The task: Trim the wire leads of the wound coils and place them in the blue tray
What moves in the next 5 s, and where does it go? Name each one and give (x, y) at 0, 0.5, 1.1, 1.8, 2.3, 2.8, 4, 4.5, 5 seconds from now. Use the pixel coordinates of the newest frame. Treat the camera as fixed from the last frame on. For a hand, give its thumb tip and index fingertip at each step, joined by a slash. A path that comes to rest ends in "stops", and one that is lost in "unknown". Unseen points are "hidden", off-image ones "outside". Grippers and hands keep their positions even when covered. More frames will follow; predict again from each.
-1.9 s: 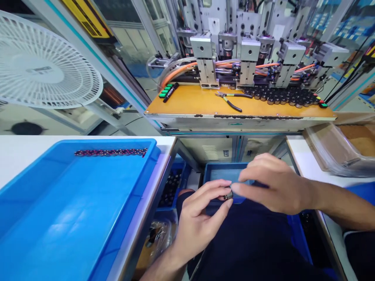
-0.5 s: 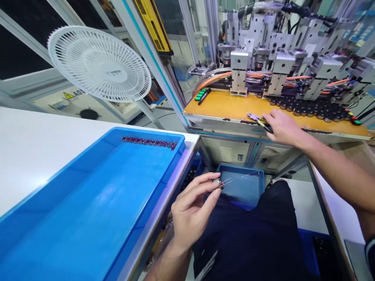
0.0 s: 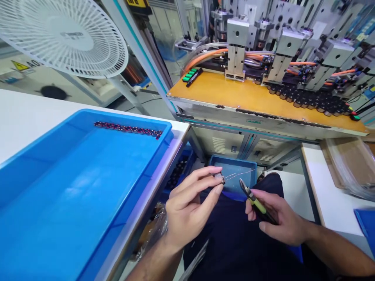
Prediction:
wound coil with wire leads: (220, 178) (218, 184) (219, 183) (220, 185) (219, 191) (225, 193) (221, 194) (217, 191) (207, 186)
green and black wire cutters: (254, 201) (246, 207) (246, 207) (247, 206) (257, 205) (265, 218) (249, 212) (257, 198) (262, 201)
left hand: (218, 187)/(224, 182) (217, 193)/(223, 188) (217, 194)/(223, 189) (218, 193)/(224, 189) (217, 198)/(210, 186) (220, 197)/(224, 192) (216, 201)/(215, 190) (217, 200)/(202, 176) (198, 191)/(205, 168)
right hand: (259, 226)/(247, 192) (256, 230)/(238, 195) (251, 226)/(236, 195) (249, 223)/(234, 210) (258, 223)/(245, 193) (269, 247)/(256, 208) (259, 243)/(238, 207) (261, 222)/(249, 190) (265, 222)/(254, 191)

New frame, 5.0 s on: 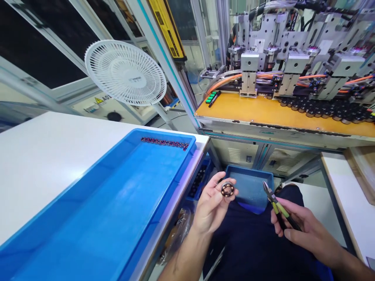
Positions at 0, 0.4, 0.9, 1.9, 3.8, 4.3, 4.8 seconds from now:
wound coil with wire leads: (227, 190) (216, 185) (155, 171) (176, 148) hidden hidden hidden
green and black wire cutters: (277, 206) (275, 204) (252, 117) (230, 106) hidden hidden (297, 93)
left hand: (221, 193)/(225, 175) (211, 187)/(214, 178) (158, 168)/(158, 164) (185, 151)/(177, 143) outside outside outside
right hand: (282, 229)/(269, 199) (279, 225)/(266, 199) (252, 122)/(246, 110) (233, 111)/(233, 107) outside unknown

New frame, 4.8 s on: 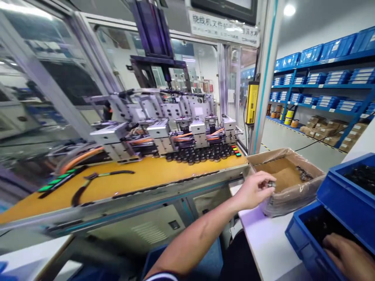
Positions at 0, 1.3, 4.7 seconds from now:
silver stator core: (271, 184) (266, 269) (238, 256)
left hand: (275, 189)/(279, 183) outside/(270, 256) (244, 275)/(242, 248)
right hand: (327, 249)/(323, 249) (275, 280)/(270, 267) outside

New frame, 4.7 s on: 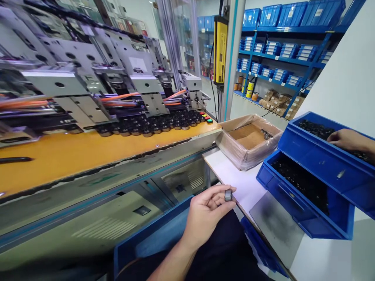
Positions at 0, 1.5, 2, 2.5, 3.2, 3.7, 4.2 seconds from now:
silver stator core: (229, 195) (255, 202) (257, 204) (262, 202) (262, 198) (263, 200) (263, 197)
black plastic end cap: hidden (261, 202) (262, 205) (261, 196) (261, 194) (264, 197) (260, 194)
left hand: (236, 205)/(231, 189) (265, 214)/(258, 195) (266, 216)/(259, 197) (264, 210)/(260, 193) (262, 203)/(257, 190) (259, 203)/(265, 194) (261, 204)/(258, 190)
right hand: (325, 129)/(333, 133) (266, 208)/(264, 207) (268, 210)/(261, 203) (269, 206)/(264, 198) (267, 203)/(264, 195) (270, 204)/(264, 197) (266, 199)/(262, 191)

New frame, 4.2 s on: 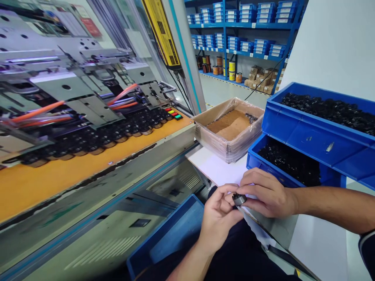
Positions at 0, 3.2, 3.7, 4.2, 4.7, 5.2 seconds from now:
silver stator core: hidden hidden hidden (199, 175) (210, 200) (221, 205)

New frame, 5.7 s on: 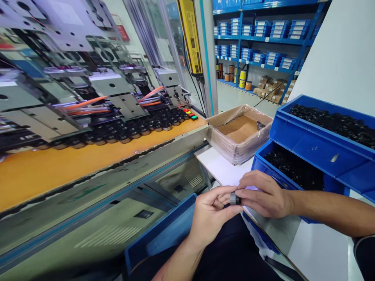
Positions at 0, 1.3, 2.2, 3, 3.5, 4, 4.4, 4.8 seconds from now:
silver stator core: (233, 199) (234, 197) (235, 199) (234, 193) (209, 198) (203, 193) (210, 190) (232, 193)
black plastic end cap: (238, 199) (238, 197) (239, 199) (232, 194) (205, 200) (199, 194) (207, 191) (229, 193)
left hand: (244, 210)/(237, 189) (244, 209)/(237, 189) (246, 210)/(239, 189) (239, 201)/(238, 191) (212, 202)/(212, 197) (213, 197)/(206, 184) (219, 198)/(214, 181) (241, 204)/(235, 185)
right hand: (244, 201)/(237, 197) (243, 201)/(238, 195) (241, 203)/(237, 194) (243, 193)/(232, 192) (294, 121)/(292, 120) (311, 116)/(319, 118) (261, 158)/(253, 158) (243, 191)/(242, 191)

